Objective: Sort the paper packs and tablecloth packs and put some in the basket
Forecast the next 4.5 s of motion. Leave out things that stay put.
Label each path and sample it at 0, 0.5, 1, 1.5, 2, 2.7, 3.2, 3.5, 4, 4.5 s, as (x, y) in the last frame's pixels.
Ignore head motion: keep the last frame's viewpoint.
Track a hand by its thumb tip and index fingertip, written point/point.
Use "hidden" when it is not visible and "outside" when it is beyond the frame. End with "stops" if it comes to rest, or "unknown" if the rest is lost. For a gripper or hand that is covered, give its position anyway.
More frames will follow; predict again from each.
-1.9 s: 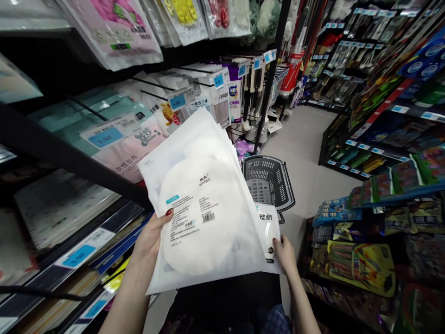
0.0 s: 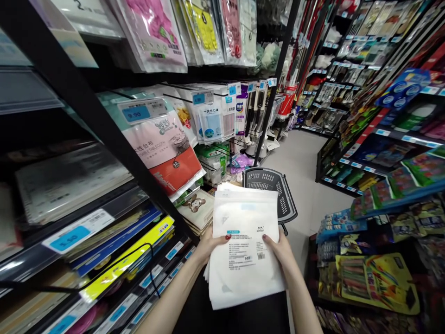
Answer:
stack of white steamer paper packs: (243, 239) (246, 254) (244, 251) (248, 256) (245, 255) (245, 257) (238, 253) (227, 269) (241, 258) (238, 258)
white steamer paper pack: (246, 250) (246, 260) (244, 256) (248, 262) (247, 260) (245, 257) (260, 264) (257, 265) (235, 259) (229, 258)
left hand: (231, 238)/(232, 226) (229, 236)/(225, 232) (221, 247)/(217, 231) (220, 253)/(221, 247) (219, 255)/(218, 257) (216, 252)/(213, 256) (228, 259)/(226, 242) (218, 270)/(229, 235) (216, 252)/(214, 236) (202, 252)/(200, 238)
right hand: (265, 235)/(272, 225) (269, 246)/(272, 245) (269, 247)/(275, 243) (276, 254)/(282, 248) (277, 254)/(284, 244) (278, 250)/(279, 253) (295, 249)/(296, 252) (237, 274)/(226, 263) (276, 253)/(282, 255) (272, 260)/(280, 263)

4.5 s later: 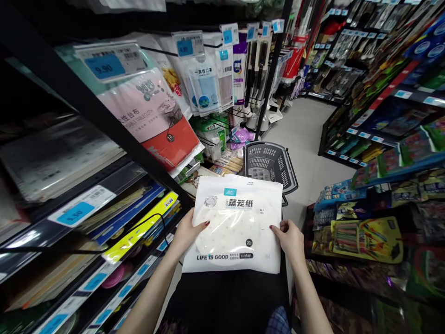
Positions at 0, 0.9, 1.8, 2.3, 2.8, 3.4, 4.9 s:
white steamer paper pack: hidden (248, 229) (236, 227) (227, 226) hidden hidden hidden
white steamer paper pack: hidden hidden hidden (273, 230) (245, 231) (239, 229) (240, 228)
left hand: (207, 221)/(204, 210) (209, 214)/(220, 214) (213, 224)/(214, 213) (210, 222)/(210, 211) unknown
right hand: (274, 226)/(281, 228) (217, 220)/(215, 223) (276, 223)/(285, 216) (285, 222)/(286, 225) (214, 218)/(211, 214) (274, 227)/(283, 218) (274, 220)/(280, 214)

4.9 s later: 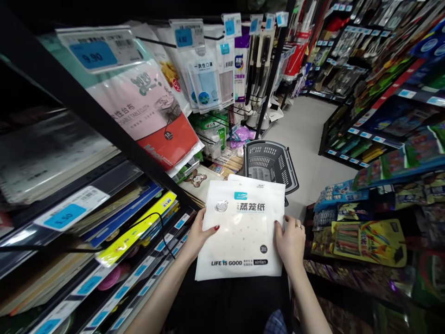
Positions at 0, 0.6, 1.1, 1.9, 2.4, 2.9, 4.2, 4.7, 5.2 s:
white steamer paper pack: (241, 230) (241, 230) (228, 232) hidden hidden hidden hidden hidden hidden
white steamer paper pack: hidden hidden (276, 225) (242, 232) (241, 232) (238, 232) hidden hidden hidden
white steamer paper pack: hidden hidden hidden hidden hidden (307, 233) (239, 232) (238, 232) hidden
left hand: (219, 225)/(211, 206) (219, 226)/(221, 217) (207, 217)/(220, 217) (219, 225)/(212, 204) (219, 227)/(220, 213) stops
right hand: (276, 222)/(282, 216) (286, 221)/(285, 230) (249, 222)/(248, 233) (251, 229)/(254, 210) (281, 224)/(285, 224) (325, 224)/(328, 235) (280, 222)/(286, 218) (283, 218)/(284, 228) (245, 216)/(241, 226)

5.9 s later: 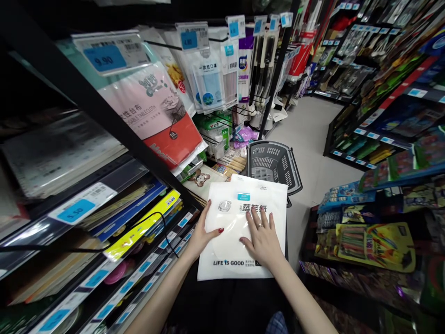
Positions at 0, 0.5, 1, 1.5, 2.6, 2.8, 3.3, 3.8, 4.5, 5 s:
white steamer paper pack: (240, 231) (240, 231) (240, 233) (227, 232) hidden hidden hidden hidden hidden hidden
white steamer paper pack: hidden hidden (282, 222) (263, 228) (239, 232) (240, 232) (238, 232) hidden hidden hidden
white steamer paper pack: hidden hidden hidden hidden hidden hidden (299, 229) (239, 237) stops
left hand: (222, 226)/(210, 201) (222, 228)/(223, 216) (222, 228)/(223, 216) (214, 220)/(222, 215) (221, 225)/(223, 213) (221, 225)/(223, 214) (220, 225)/(222, 215) (212, 221)/(219, 218) (219, 225)/(222, 213) (220, 226)/(222, 216)
right hand: (242, 238)/(247, 213) (283, 220)/(287, 215) (290, 214)/(289, 222) (246, 217)/(242, 226) (282, 223)/(287, 217) (282, 224)/(287, 219) (315, 226)/(311, 227) (219, 225)/(218, 227) (281, 229)/(286, 228) (280, 226)/(285, 235)

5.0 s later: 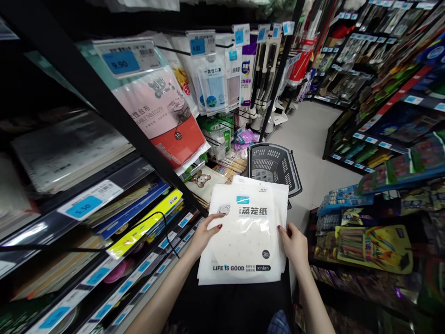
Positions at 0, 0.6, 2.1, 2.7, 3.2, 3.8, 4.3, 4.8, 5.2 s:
white steamer paper pack: (241, 235) (227, 235) hidden hidden hidden hidden hidden hidden hidden
white steamer paper pack: hidden (261, 232) (241, 237) hidden hidden hidden hidden hidden hidden
white steamer paper pack: hidden hidden (283, 226) (242, 238) (240, 236) (241, 236) (240, 235) hidden hidden
white steamer paper pack: hidden hidden hidden hidden hidden hidden (313, 233) (235, 237) (238, 236)
left hand: (222, 225)/(225, 216) (214, 219)/(224, 219) (222, 225)/(224, 214) (213, 220)/(221, 214) (223, 225)/(209, 201) (222, 225)/(208, 201) (223, 228)/(224, 215) (215, 222)/(219, 217) (220, 224)/(217, 209)
right hand: (281, 227)/(286, 236) (243, 239)/(241, 247) (286, 223)/(288, 232) (219, 232)/(216, 234) (283, 230)/(288, 229) (282, 230)/(289, 234) (326, 232)/(320, 230) (209, 238)/(209, 238) (274, 225)/(279, 217)

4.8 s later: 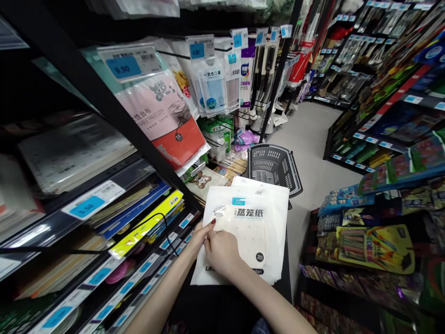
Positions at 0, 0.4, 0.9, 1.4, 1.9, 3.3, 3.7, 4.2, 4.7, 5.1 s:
stack of white steamer paper packs: (243, 232) (243, 232) (244, 232) (244, 232) (242, 231) (243, 232) (241, 232) (238, 231) (242, 231) (246, 220)
white steamer paper pack: hidden hidden hidden hidden (316, 238) (238, 236) (239, 237) (234, 235) hidden hidden
white steamer paper pack: hidden hidden hidden hidden hidden hidden (280, 222) (283, 235) (237, 235) (243, 223)
left hand: (214, 221)/(219, 217) (219, 223)/(217, 209) (221, 225)/(222, 211) (221, 226)/(223, 214) (219, 225)/(223, 214) (222, 226)/(223, 214) (222, 227)/(222, 215) (214, 221)/(220, 215) (219, 224)/(216, 210) (226, 210)/(218, 195)
right hand: (208, 237)/(209, 237) (273, 224)/(278, 217) (281, 226)/(287, 218) (281, 227)/(283, 233) (321, 239)/(314, 233) (280, 230)/(286, 224) (280, 224)/(282, 233) (264, 236)/(260, 234) (249, 234)/(257, 212) (276, 217)/(282, 208)

